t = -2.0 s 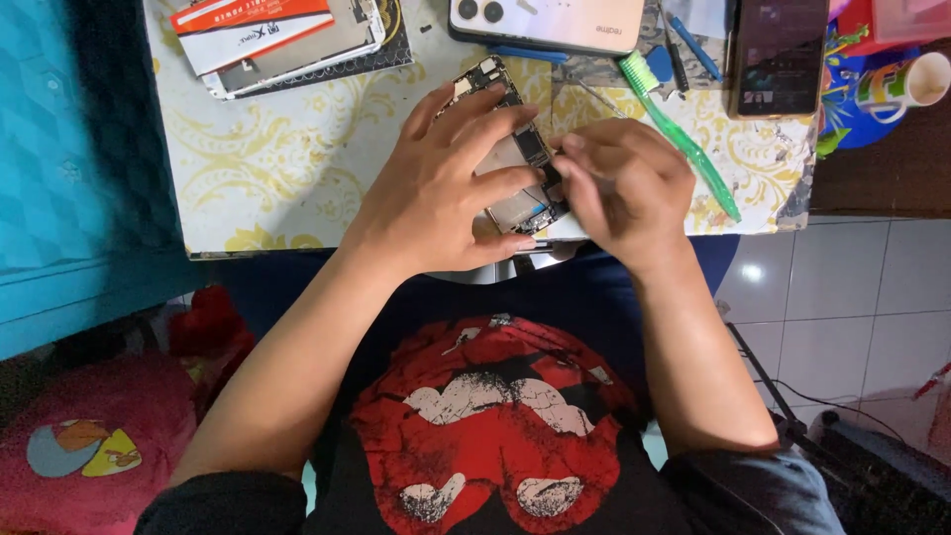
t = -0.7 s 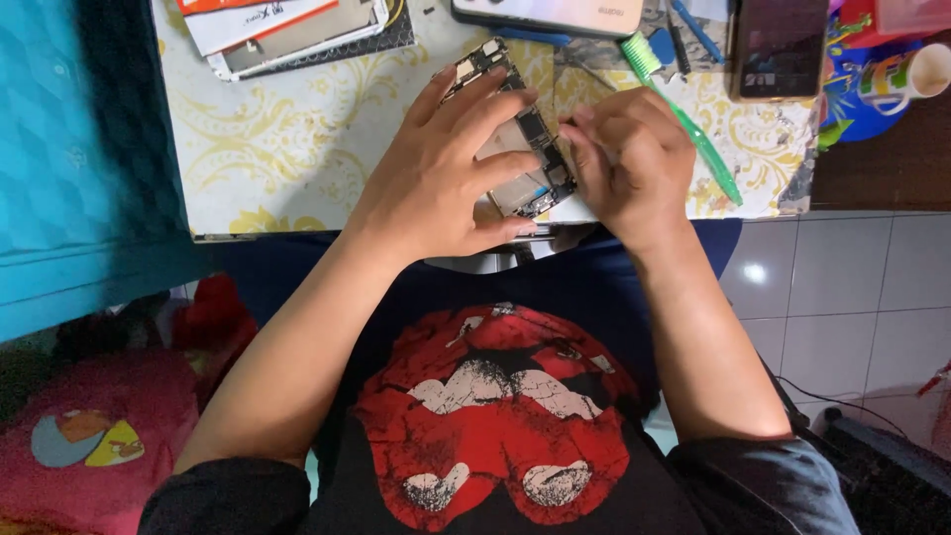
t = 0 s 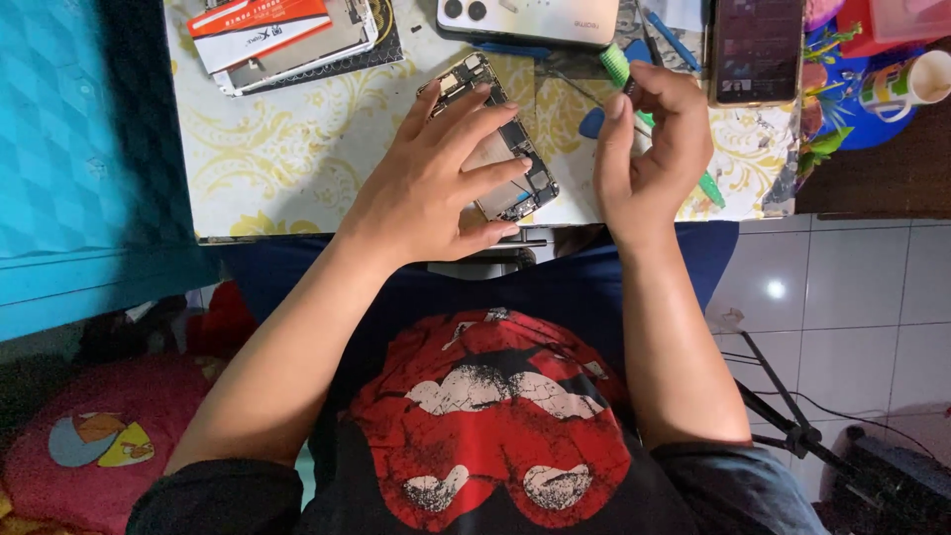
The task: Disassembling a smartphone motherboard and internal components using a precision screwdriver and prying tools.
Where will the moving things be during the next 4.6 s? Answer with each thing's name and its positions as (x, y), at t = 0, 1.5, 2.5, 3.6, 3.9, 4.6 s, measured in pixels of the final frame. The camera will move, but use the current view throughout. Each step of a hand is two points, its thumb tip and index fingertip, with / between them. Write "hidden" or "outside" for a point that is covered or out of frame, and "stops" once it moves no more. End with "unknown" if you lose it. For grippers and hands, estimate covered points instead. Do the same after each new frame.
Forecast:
black precision screwdriver: (629, 89) (619, 85) (661, 73) (597, 101) (577, 116) (569, 127)
left hand: (516, 224)/(523, 168) (516, 214)/(529, 145) (529, 42)/(546, 2) (502, 127)/(509, 118) (504, 124)/(508, 114) (504, 129)/(508, 122)
right hand: (625, 102)/(638, 74) (614, 100)/(626, 73) (658, 90)/(684, 63) (580, 115)/(646, 78) (562, 123)/(624, 99) (554, 133)/(616, 116)

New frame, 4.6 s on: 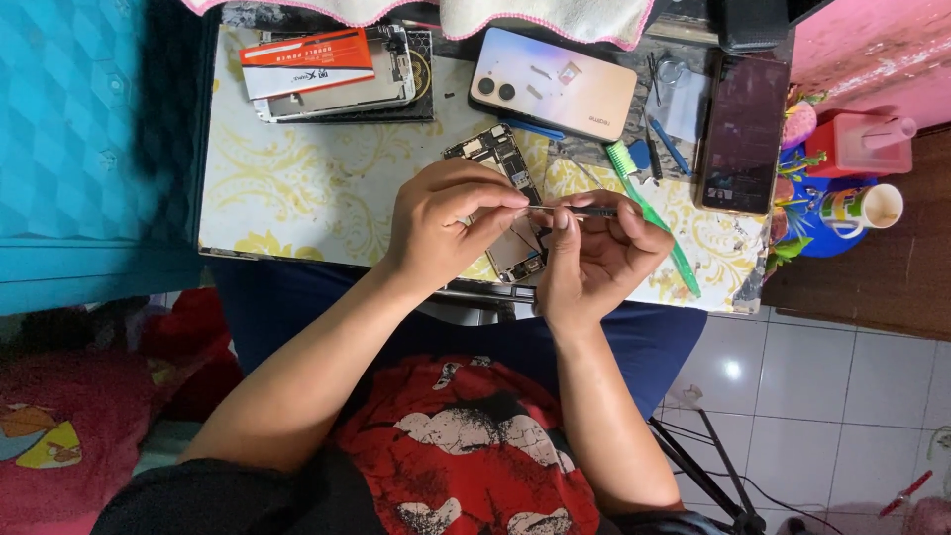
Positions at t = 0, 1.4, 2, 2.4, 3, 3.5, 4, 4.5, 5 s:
black precision screwdriver: (580, 210) (598, 203) (609, 179) (619, 179) (642, 181) (585, 208) (567, 209) stops
left hand: (521, 201)/(528, 197) (525, 277)/(511, 233) (541, 265)/(524, 193) (539, 262)/(535, 191) (528, 196)/(535, 190) (517, 200)/(517, 198) (514, 201)/(514, 201) (513, 202)/(517, 197) (514, 206)/(514, 177)
right hand: (564, 212)/(621, 209) (582, 207)/(627, 200) (597, 188)/(638, 176) (603, 188)/(648, 174) (625, 188)/(675, 173) (574, 209)/(637, 194) (556, 213)/(608, 205) stops

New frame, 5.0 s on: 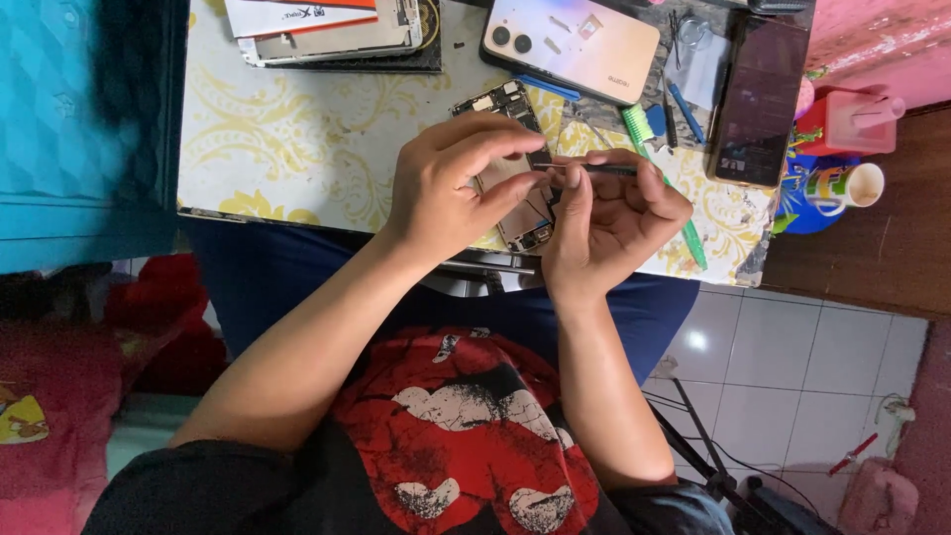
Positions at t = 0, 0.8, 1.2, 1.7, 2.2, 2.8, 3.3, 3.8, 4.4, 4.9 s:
black precision screwdriver: (591, 166) (590, 161) (582, 164) (579, 166) (577, 167) (565, 173) hidden hidden hidden hidden
left hand: (535, 168)/(540, 136) (571, 287)/(547, 194) (567, 276)/(541, 193) (560, 277)/(543, 195) (558, 279)/(543, 195) (555, 281)/(549, 192) (542, 277)/(547, 196) (539, 268)/(541, 195) (539, 277)/(543, 195) (529, 277)/(547, 196)
right hand: (576, 172)/(637, 165) (575, 174)/(619, 160) (571, 175)/(611, 169) (569, 174)/(606, 174) (568, 174)/(602, 171) (552, 173)/(581, 178) (565, 180)/(614, 192) (578, 178)/(587, 178) (578, 182)/(575, 179) (581, 185)/(593, 202)

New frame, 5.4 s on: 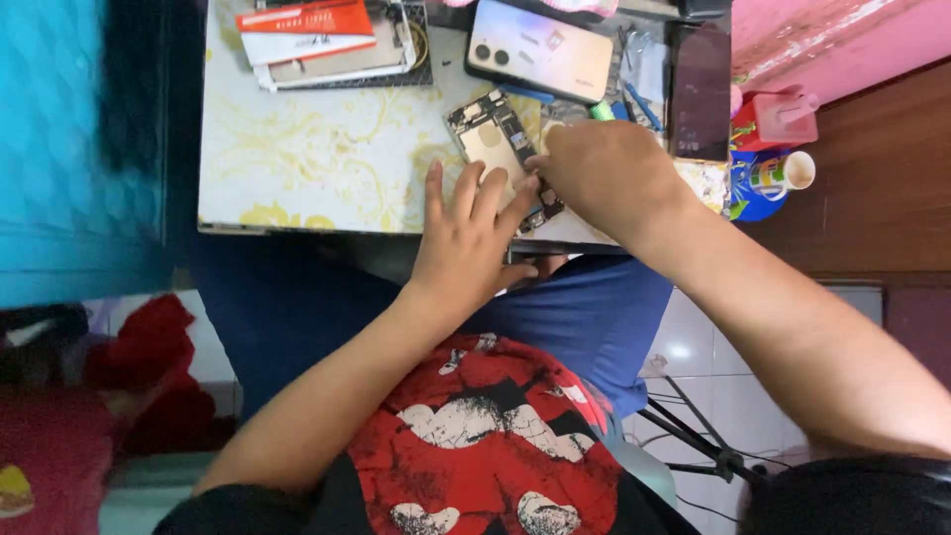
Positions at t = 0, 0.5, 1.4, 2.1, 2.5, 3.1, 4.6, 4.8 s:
opened gold smartphone chassis with motherboard: (504, 163) (506, 165) (345, 63) (309, 68) (314, 69) (319, 63) (360, 61) (358, 67)
black precision screwdriver: hidden hidden (529, 67) (434, 47) (431, 59) (426, 67) (412, 77) (413, 73)
left hand: (531, 275)/(530, 187) (484, 206)/(471, 132) (429, 98)/(419, 59) (396, 92)/(366, 59) (397, 95)/(363, 58) (396, 93)/(365, 54) (413, 89)/(385, 79) (408, 93)/(380, 84)
right hand: (541, 162)/(570, 160) (486, 249)/(553, 218) (565, 57)/(523, 68) (447, 52)/(430, 47) (440, 57)/(437, 58) (430, 61)/(424, 61) (422, 94)/(425, 88) (414, 87)/(421, 69)

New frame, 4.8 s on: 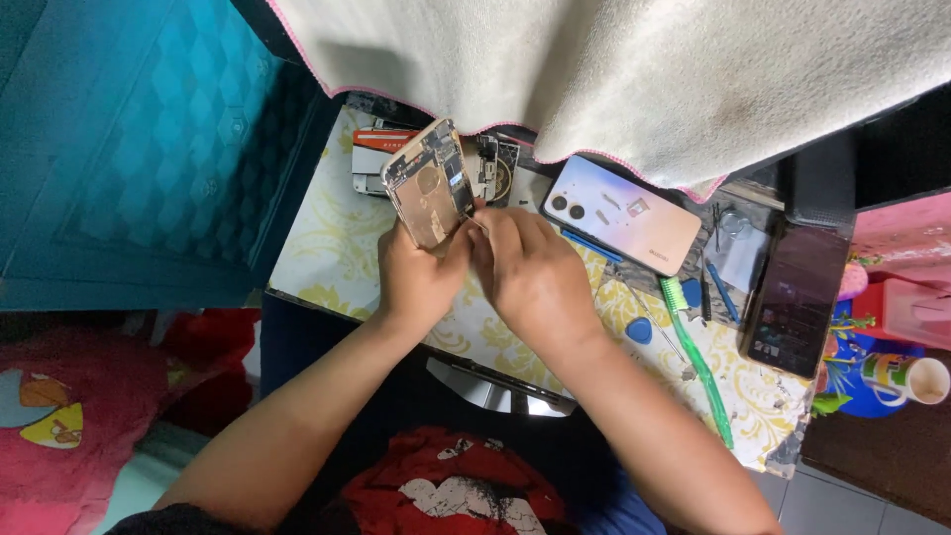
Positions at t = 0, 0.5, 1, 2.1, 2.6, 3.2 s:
opened gold smartphone chassis with motherboard: (432, 189) (437, 190) (433, 189) (435, 187) (434, 184) (408, 178)
black precision screwdriver: (474, 214) (474, 218) (474, 218) (475, 217) (474, 217) (541, 203)
left hand: (471, 220)/(448, 207) (482, 219)/(457, 201) (481, 221)/(457, 201) (471, 225)/(447, 206) (470, 221)/(448, 200) (473, 225)/(452, 177)
right hand: (473, 224)/(482, 213) (481, 222)/(492, 225) (485, 225)/(493, 232) (484, 222)/(494, 230) (486, 223)/(493, 230) (521, 203)/(528, 210)

